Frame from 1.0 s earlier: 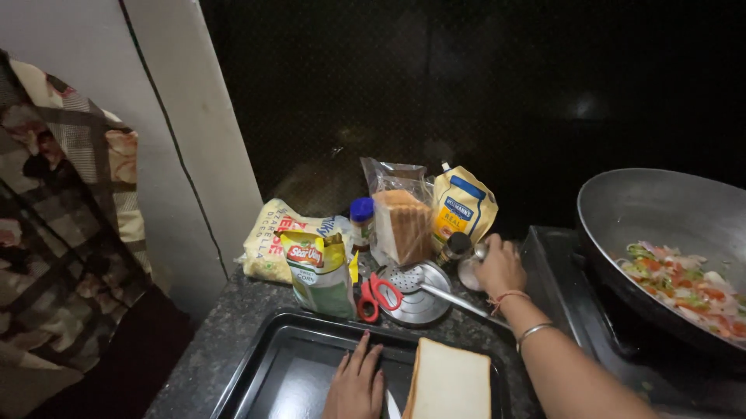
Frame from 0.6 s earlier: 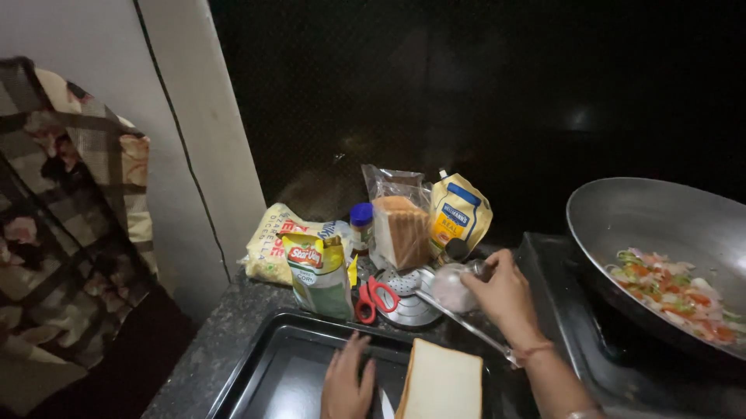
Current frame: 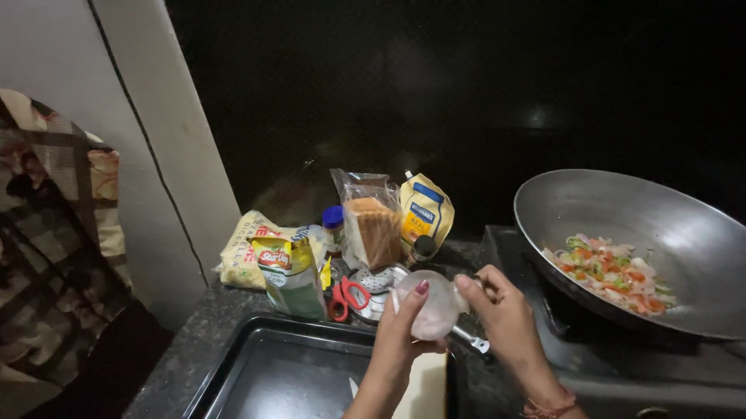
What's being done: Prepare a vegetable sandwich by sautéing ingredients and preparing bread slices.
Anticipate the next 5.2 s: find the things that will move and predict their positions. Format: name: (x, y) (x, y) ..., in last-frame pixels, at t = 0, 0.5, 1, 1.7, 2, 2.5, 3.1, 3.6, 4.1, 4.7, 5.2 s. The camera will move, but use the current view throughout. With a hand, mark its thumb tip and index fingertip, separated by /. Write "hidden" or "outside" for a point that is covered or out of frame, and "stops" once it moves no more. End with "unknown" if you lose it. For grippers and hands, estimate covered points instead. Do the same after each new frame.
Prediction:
clear bulb-shaped salt bottle: (428, 305) (413, 306) (412, 295) (417, 297) (418, 297) (422, 299) (422, 301) (418, 296) (400, 289) (430, 248) (458, 245)
small silver bottle cap: (473, 292) (478, 288) (458, 317) (455, 323) (453, 324) (451, 325) (453, 327) (451, 327) (464, 316) (637, 202) (544, 267)
left hand: (415, 286)/(424, 283) (381, 278)/(429, 303) (415, 276)/(402, 278) (436, 285)/(402, 279) (441, 290)/(399, 279) (448, 292)/(407, 280) (447, 292)/(404, 281) (435, 283)/(400, 283) (364, 262)/(403, 278) (393, 222)/(432, 242) (435, 221)/(453, 232)
right hand: (461, 283)/(472, 299) (472, 315)/(477, 271) (455, 334)/(460, 300) (451, 338)/(457, 305) (449, 344)/(455, 307) (449, 344)/(455, 310) (448, 345)/(454, 311) (451, 344)/(455, 312) (465, 339)/(471, 297) (618, 231)/(642, 200) (544, 284)/(552, 249)

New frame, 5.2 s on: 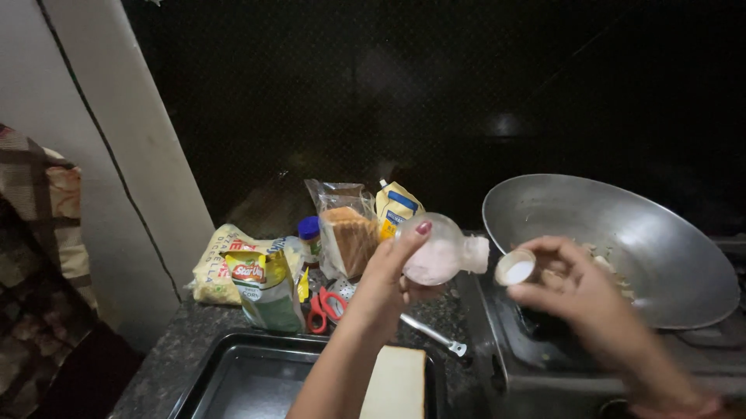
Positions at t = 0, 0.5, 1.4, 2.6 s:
clear bulb-shaped salt bottle: (436, 250) (437, 260) (439, 265) (442, 267)
small silver bottle cap: (515, 268) (473, 303) (468, 308) (468, 309)
left hand: (412, 229)/(431, 238) (450, 259)/(418, 234) (459, 264)/(420, 238) (463, 270)/(420, 239)
right hand: (516, 283)/(522, 250) (467, 312)/(471, 284) (461, 318)/(465, 287) (459, 322)/(462, 287)

